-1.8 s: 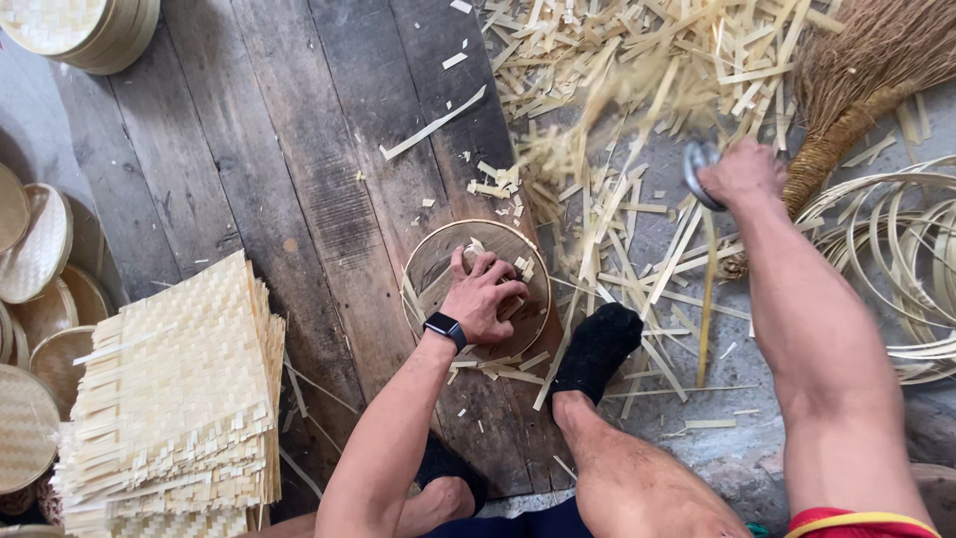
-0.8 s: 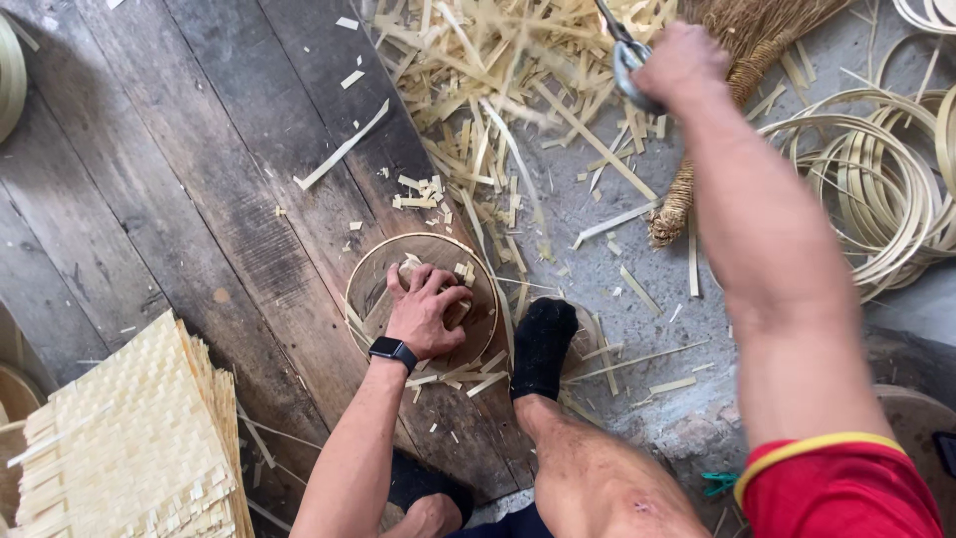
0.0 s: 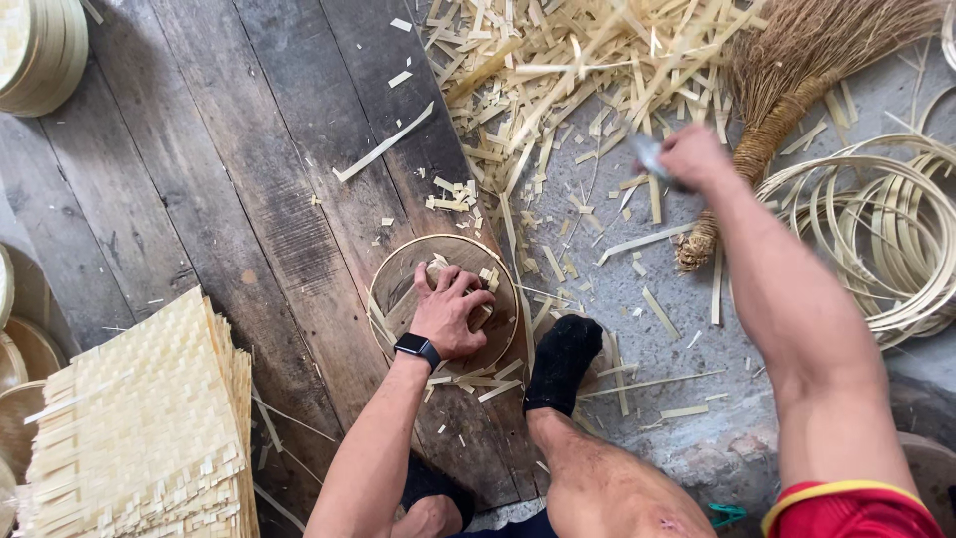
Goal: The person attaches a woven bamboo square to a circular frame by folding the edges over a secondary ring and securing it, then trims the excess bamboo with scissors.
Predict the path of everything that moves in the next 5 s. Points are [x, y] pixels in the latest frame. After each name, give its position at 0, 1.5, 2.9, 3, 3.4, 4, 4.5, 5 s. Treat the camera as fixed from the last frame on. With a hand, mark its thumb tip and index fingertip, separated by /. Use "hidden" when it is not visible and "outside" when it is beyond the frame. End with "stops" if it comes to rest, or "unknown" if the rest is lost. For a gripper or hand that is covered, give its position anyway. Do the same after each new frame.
metal scissors: [651, 157] [610, 211] stops
round wooden mold with block handle: [445, 303] [460, 310] [459, 299] [459, 298] [456, 288] [451, 286] [455, 288] [440, 276]
round woven bamboo tray: [445, 303] [458, 310] [460, 299] [461, 297] [459, 288] [454, 286] [458, 287] [423, 266]
left hand: [478, 335]/[488, 303] [488, 239]/[474, 234] [395, 336]/[394, 333] [395, 329]/[394, 329] [427, 347]/[431, 338] [397, 328]/[418, 333] [375, 290]/[386, 294] [358, 308]/[365, 266]
right hand: [634, 172]/[656, 164] [516, 278]/[523, 279] [518, 294]/[524, 283] [520, 295]/[524, 285] [514, 316]/[512, 317] [513, 318]/[513, 319] [510, 314]/[518, 296] [429, 322]/[494, 229]

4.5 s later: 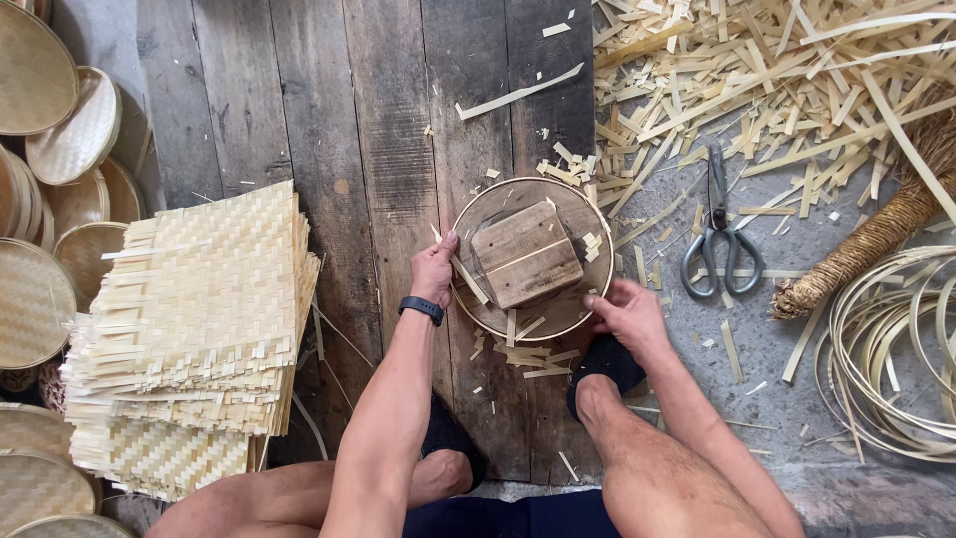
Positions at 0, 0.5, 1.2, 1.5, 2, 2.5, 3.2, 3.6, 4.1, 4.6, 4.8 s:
round wooden mold with block handle: [530, 257] [544, 235] [548, 246] [632, 259] [646, 270] [597, 267] [504, 234] [504, 234] [504, 234] hidden hidden
round woven bamboo tray: [530, 259] [522, 224] [506, 227] [460, 244] [468, 256] outside outside outside outside outside hidden
woven bamboo square: [202, 273] [202, 273] [202, 273] [202, 273] [202, 273] [202, 273] [202, 273] [195, 281] [140, 279] [521, 229] [521, 224]
left hand: [452, 235]/[460, 242] [474, 235]/[484, 200] [461, 231]/[467, 210] [376, 241]/[393, 244] [425, 300]/[432, 304] [524, 244]/[543, 260] [328, 253]/[283, 243] [250, 265]/[252, 274] [168, 267]/[166, 253] [493, 341]/[509, 322] [507, 322]/[496, 296]
right hand: [586, 298]/[594, 284] [522, 274]/[607, 207] [550, 294]/[591, 218] [672, 291]/[635, 266] [681, 301]/[658, 273] [662, 286]/[610, 265] [623, 259]/[618, 251] [612, 274]/[614, 263] [614, 273]/[607, 269] [620, 244]/[597, 241] [587, 245]/[591, 239]

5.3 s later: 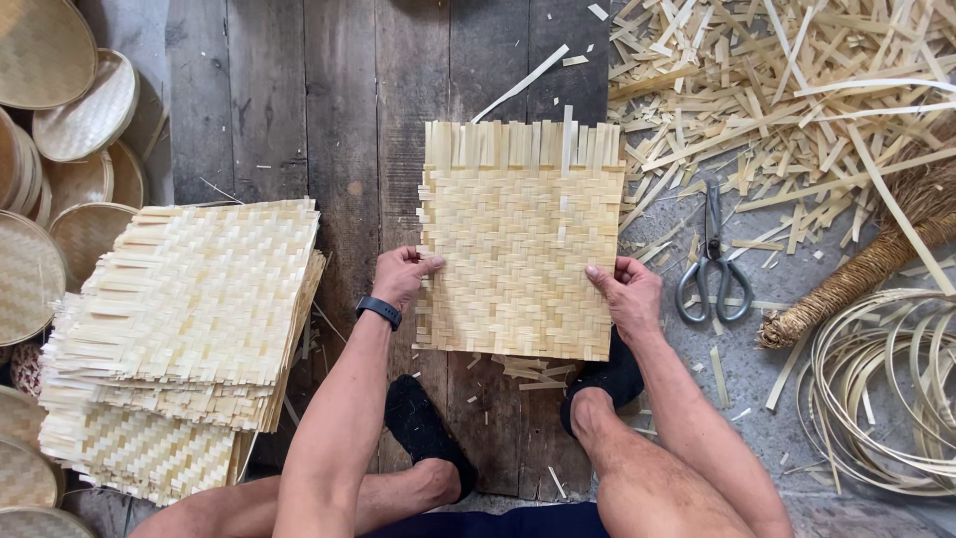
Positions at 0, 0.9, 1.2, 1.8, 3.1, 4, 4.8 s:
woven bamboo square: [520, 242] [523, 227] [523, 227] [520, 226] [534, 217] stops
bamboo ring: hidden hidden hidden outside [652, 441] [598, 443] [546, 340]
left hand: [440, 261]/[432, 257] [505, 332]/[536, 270] [505, 335]/[535, 272] [513, 341]/[537, 273] [540, 279]/[575, 278] [498, 251]/[508, 325] [431, 235]/[420, 274]
right hand: [590, 270]/[598, 263] [596, 255]/[605, 254] [594, 258]/[604, 255] [838, 389]/[874, 386] [607, 373]/[630, 340] [524, 324]/[534, 313] [667, 241]/[645, 283]

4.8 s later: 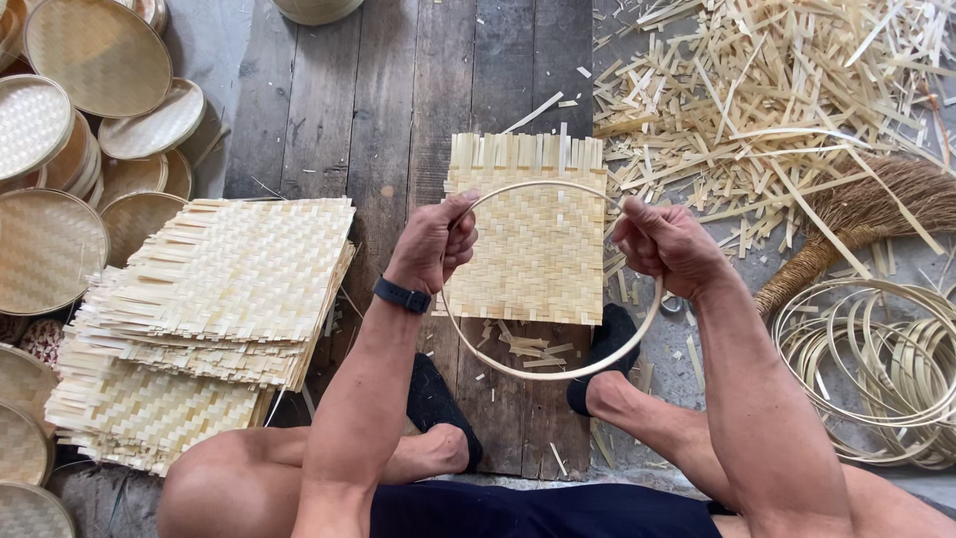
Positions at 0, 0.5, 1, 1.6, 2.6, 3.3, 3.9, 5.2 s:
bamboo ring: [550, 279] [559, 304] [536, 227] [512, 184] [532, 265] [521, 251] stops
left hand: [470, 190]/[458, 221] [504, 216]/[482, 238] [422, 193]/[442, 217] [389, 191]/[409, 215] [433, 212]/[437, 237] [454, 245]/[448, 242] [458, 250]/[451, 242] [454, 256]/[448, 252]
right hand: [633, 201]/[619, 239] [624, 226]/[656, 266] [652, 192]/[626, 218] [626, 214]/[595, 250] [619, 202]/[631, 241] [585, 252]/[591, 237] [590, 250]/[594, 246] [586, 247]/[592, 246]

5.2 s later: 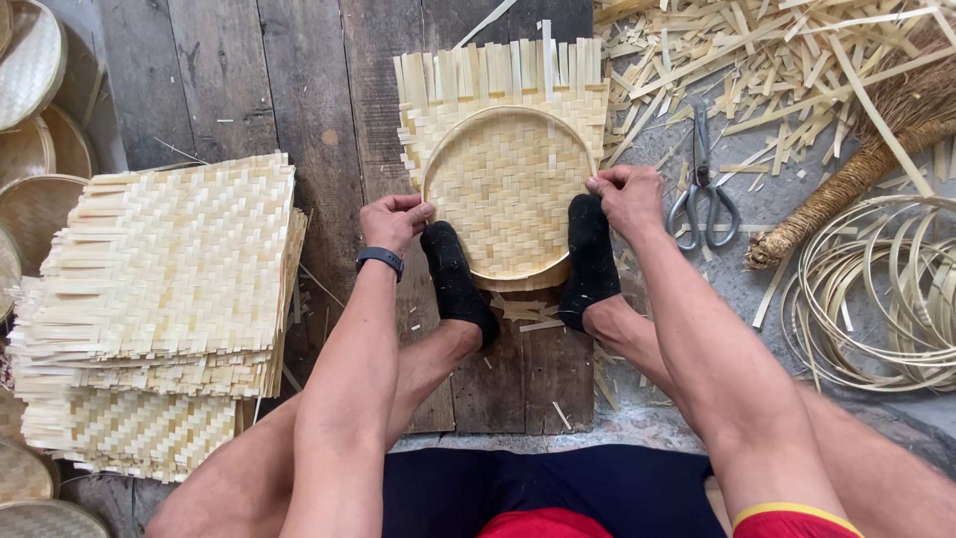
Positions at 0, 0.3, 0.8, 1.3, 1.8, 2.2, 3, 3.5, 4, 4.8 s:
metal scissors: [701, 187] [701, 187] [701, 187] [701, 187] [701, 187] [701, 187] [701, 187] [701, 187] [701, 187] [672, 193]
woven bamboo square: [503, 167] [505, 154] [512, 162] [514, 163] [513, 162] [514, 164] [506, 198] [499, 204] [464, 207] [488, 215]
bamboo ring: [509, 193] [514, 180] [516, 192] [516, 193] [517, 192] [515, 193] [506, 203] [499, 205] [464, 207] [491, 215]
left hand: [428, 204]/[421, 198] [469, 128]/[457, 109] [504, 107]/[497, 103] [500, 109]/[493, 105] [503, 105]/[497, 99] [502, 106]/[499, 95] [499, 108]/[491, 131] [459, 119]/[442, 160] [451, 163]/[420, 162] [453, 239]/[417, 216]
right hand: [591, 181]/[598, 176] [471, 268]/[468, 202] [474, 267]/[473, 219] [501, 278]/[482, 223] [488, 278]/[478, 222] [479, 268]/[478, 226] [553, 107]/[554, 140] [549, 105]/[548, 142] [675, 135]/[676, 140] [659, 233]/[689, 210]

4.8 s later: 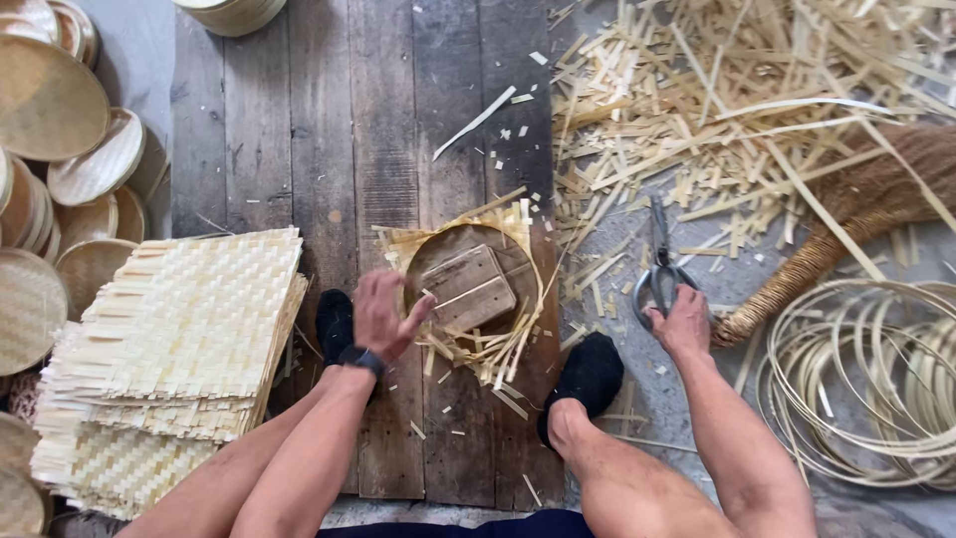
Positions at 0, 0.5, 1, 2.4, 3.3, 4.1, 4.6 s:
metal scissors: [662, 269] [654, 288] [616, 297] [600, 270] [583, 258] [596, 266] [595, 268]
round wooden mold with block handle: [472, 287] [472, 261] [492, 277] [496, 281] [499, 291] [492, 290] [493, 287]
woven bamboo square: [469, 284] [467, 258] [495, 271] [492, 288] [504, 289] [488, 282] [484, 277]
bamboo ring: [472, 284] [472, 261] [492, 277] [496, 281] [499, 291] [492, 290] [493, 287]
left hand: [434, 304]/[407, 282] [502, 311]/[484, 228] [504, 334]/[507, 246] [501, 331]/[524, 248] [508, 331]/[510, 246] [532, 299]/[453, 250] [522, 317]/[482, 234]
right hand: [650, 308]/[680, 287] [632, 335]/[641, 316] [603, 312]/[626, 313] [602, 275]/[625, 282] [588, 278]/[617, 262] [608, 282]/[620, 266] [604, 274]/[620, 275]

